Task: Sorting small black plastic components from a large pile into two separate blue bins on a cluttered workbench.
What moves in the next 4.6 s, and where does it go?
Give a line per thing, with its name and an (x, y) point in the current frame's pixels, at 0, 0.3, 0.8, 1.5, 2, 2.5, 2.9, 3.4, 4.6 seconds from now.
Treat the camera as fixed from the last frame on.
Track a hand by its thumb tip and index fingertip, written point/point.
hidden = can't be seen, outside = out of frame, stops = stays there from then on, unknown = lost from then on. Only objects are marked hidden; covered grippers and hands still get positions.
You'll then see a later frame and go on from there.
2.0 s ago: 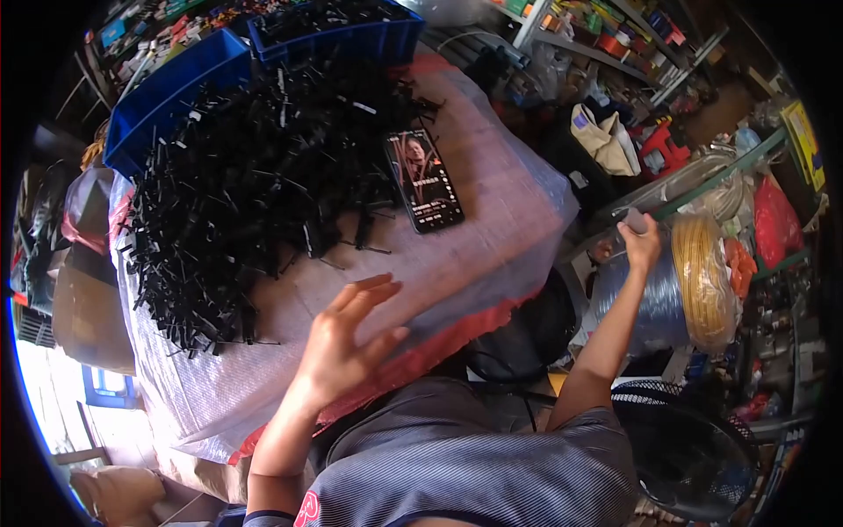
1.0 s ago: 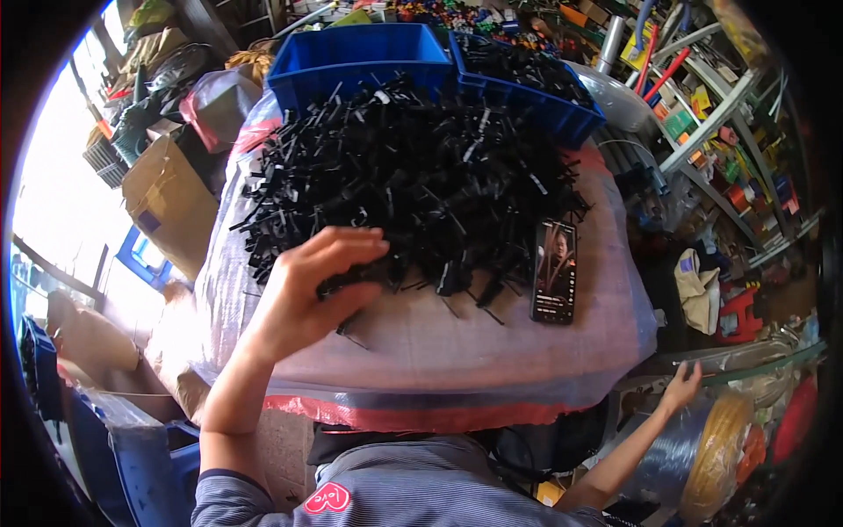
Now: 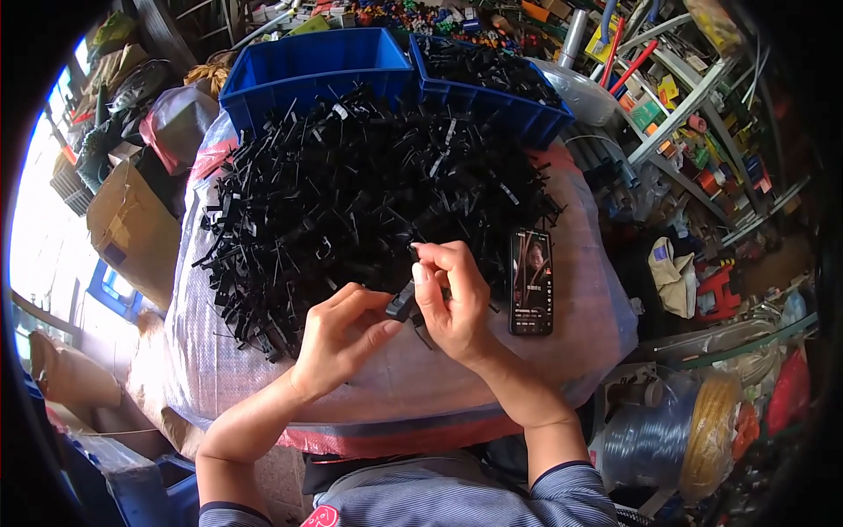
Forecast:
black plastic clip: (403, 302) (398, 302) (376, 295) (392, 309) (366, 290) hidden hidden hidden hidden
black plastic clip: hidden hidden hidden hidden hidden (407, 239) (371, 292) (378, 288) (387, 308)
left hand: (396, 328)/(387, 301) (395, 326)/(387, 301) (374, 312)/(372, 286) (375, 296)/(379, 299) (361, 292)/(355, 289) (334, 288)/(336, 256) (364, 297)/(371, 283) (370, 293)/(370, 279) (390, 316)/(379, 297)
right hand: (419, 268)/(418, 248) (411, 268)/(411, 248) (389, 301)/(395, 286) (391, 330)/(386, 286) (373, 304)/(366, 265) (426, 264)/(407, 250) (405, 311)/(396, 313) (407, 291)/(414, 254) (389, 317)/(385, 287)

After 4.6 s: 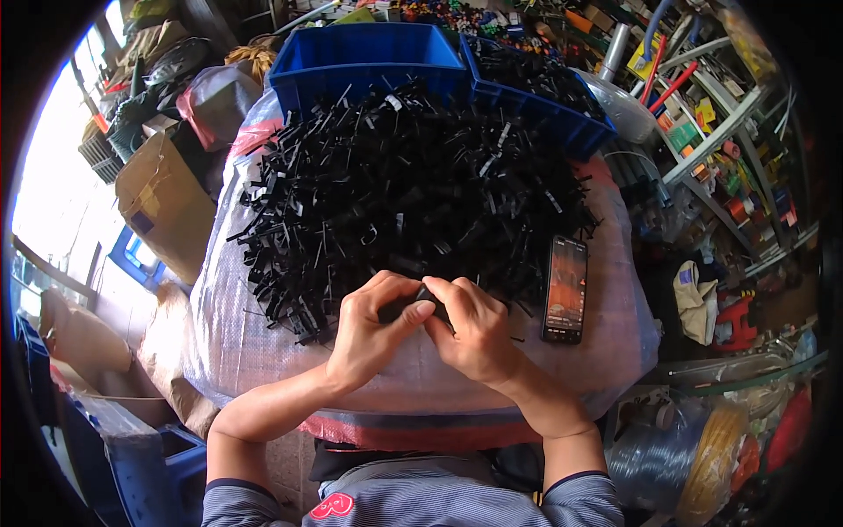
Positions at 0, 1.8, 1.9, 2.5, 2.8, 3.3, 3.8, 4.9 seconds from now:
black plastic clip: hidden (432, 302) (436, 303) (443, 321) stops
left hand: (430, 309)/(419, 288) (426, 305)/(420, 295) (429, 309)/(424, 297) (434, 326)/(430, 309) (435, 325)/(431, 308) (437, 326)/(432, 308) stops
right hand: (427, 310)/(429, 279) (577, 298)/(581, 284) (594, 298)/(594, 286) (604, 300)/(598, 293) stops

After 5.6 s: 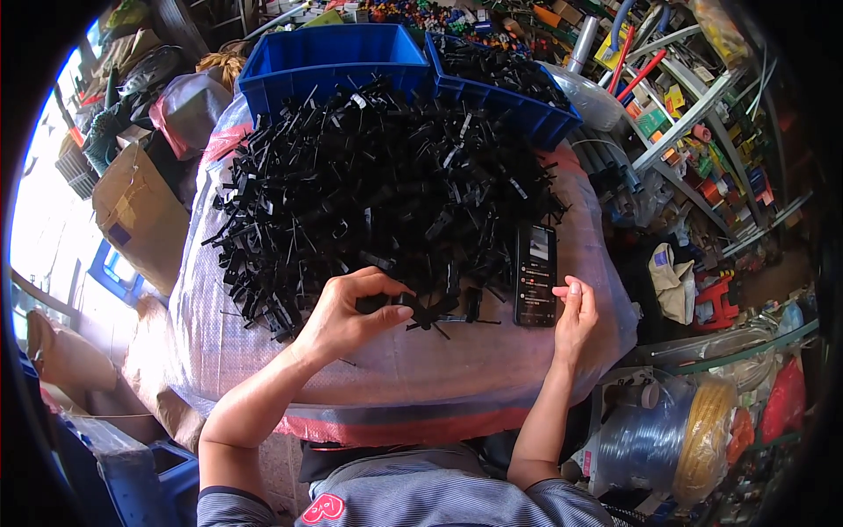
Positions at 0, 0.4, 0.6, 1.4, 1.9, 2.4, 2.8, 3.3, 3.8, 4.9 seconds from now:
black plastic clip: (418, 310) (419, 311) (418, 312) (419, 313) (419, 312) (418, 311) (418, 309) (419, 311) (414, 290) (384, 272)
left hand: (406, 315)/(407, 297) (407, 316)/(408, 297) (407, 318)/(408, 296) (408, 320)/(409, 300) (407, 319)/(409, 300) (406, 317)/(409, 298) (408, 313)/(408, 294) (406, 316)/(411, 296) (403, 298)/(401, 285) (370, 270)/(369, 263)
right hand: (575, 284)/(568, 278) (575, 284)/(567, 277) (577, 284)/(569, 277) (577, 285)/(565, 286) (571, 282)/(558, 285) (570, 283)/(560, 285) (573, 283)/(563, 283) (559, 251)/(556, 238) (438, 291)/(445, 268) (391, 313)/(393, 253)

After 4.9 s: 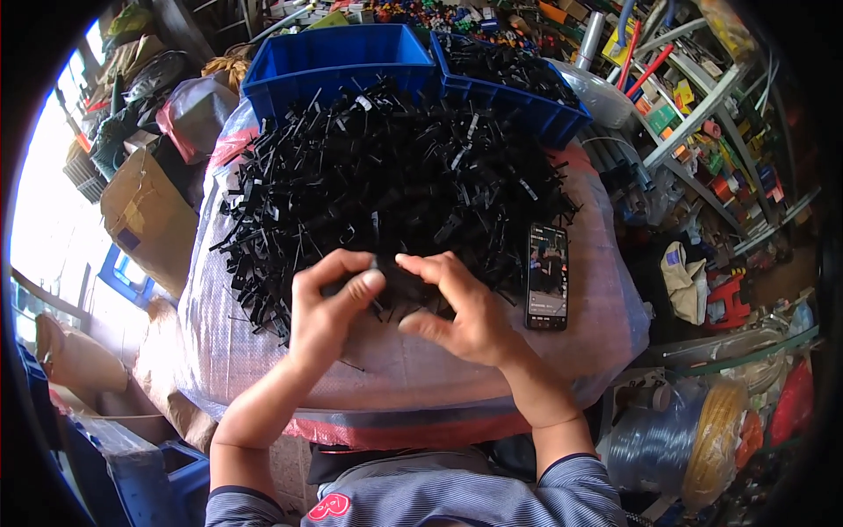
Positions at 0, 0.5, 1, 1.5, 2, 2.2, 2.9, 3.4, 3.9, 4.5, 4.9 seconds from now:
black plastic clip: (394, 278) (416, 301) hidden hidden hidden hidden hidden hidden hidden hidden hidden
black plastic clip: hidden hidden (413, 226) (401, 257) (410, 283) (408, 281) (388, 281) (397, 284) (392, 278) (402, 272) hidden
left hand: (380, 276)/(379, 269) (417, 314)/(405, 295) (337, 238)/(330, 251) (392, 272)/(389, 250) (411, 293)/(408, 275) (409, 299)/(405, 268) (393, 292)/(381, 271) (397, 299)/(388, 277) (378, 269)/(377, 270) (381, 290)/(369, 271) (451, 363)/(441, 278)
right hand: (401, 320)/(403, 259) (419, 304)/(409, 275) (420, 225)/(421, 200) (446, 235)/(433, 232) (419, 268)/(424, 239) (421, 266)/(435, 229) (403, 282)/(399, 267) (410, 276)/(404, 272) (395, 305)/(392, 254) (380, 301)/(376, 272) (430, 303)/(393, 282)

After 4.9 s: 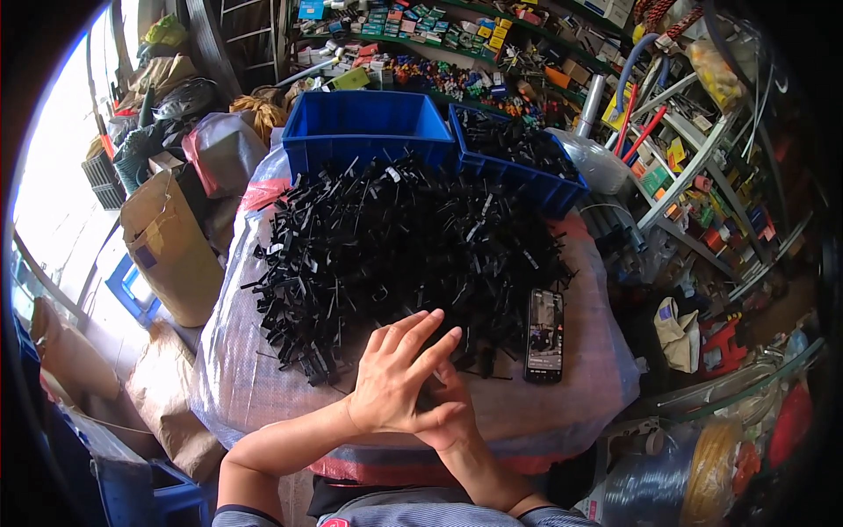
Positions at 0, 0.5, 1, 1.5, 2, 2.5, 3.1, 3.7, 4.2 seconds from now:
handful of black plastic clips: (427, 393) (414, 391) (569, 158) hidden hidden hidden hidden hidden hidden
left hand: (460, 404)/(456, 332) (422, 367)/(402, 288) (408, 353)/(412, 325) (405, 359)/(413, 335) (408, 362)/(415, 344) (409, 363)/(416, 346) (409, 364)/(414, 347) (409, 362)/(415, 347) (399, 374)/(408, 363)
right hand: (442, 354)/(411, 336) (441, 352)/(403, 351) (585, 142)/(573, 141) (564, 134)/(564, 133) (556, 147)/(559, 143) (567, 137)/(571, 137) (569, 147)/(574, 146) (559, 140)/(563, 137) (582, 130)/(578, 130)

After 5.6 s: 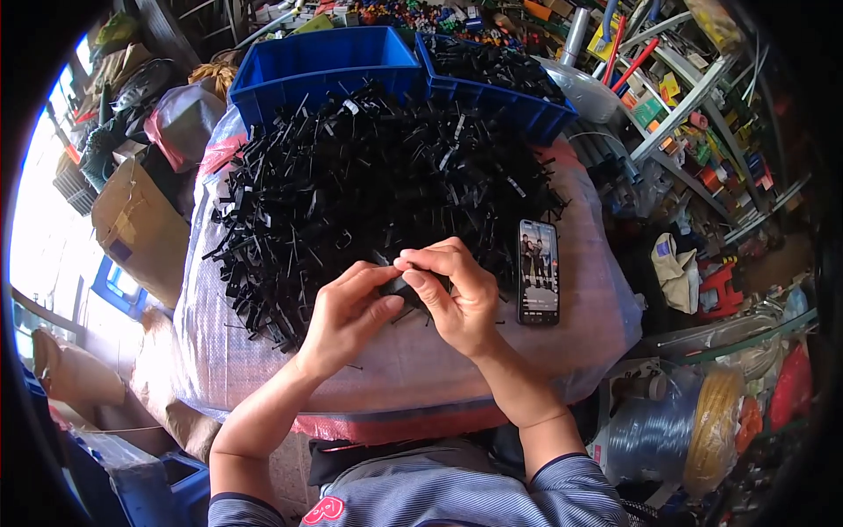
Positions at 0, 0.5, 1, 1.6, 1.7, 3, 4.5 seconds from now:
black plastic clip: (398, 283) (385, 276) (392, 278) (371, 271) (373, 272) hidden hidden
black plastic clip: hidden hidden hidden hidden hidden (392, 264) (391, 283)
left hand: (399, 303)/(400, 271) (382, 292)/(380, 273) (383, 293)/(379, 271) (363, 272)/(364, 265) (361, 264)/(365, 261) (370, 271)/(374, 271) (388, 289)/(381, 277)
right hand: (409, 274)/(410, 254) (397, 278)/(397, 257) (409, 279)/(407, 264) (390, 307)/(387, 267) (391, 309)/(386, 262) (404, 280)/(412, 256) (396, 296)/(389, 262)

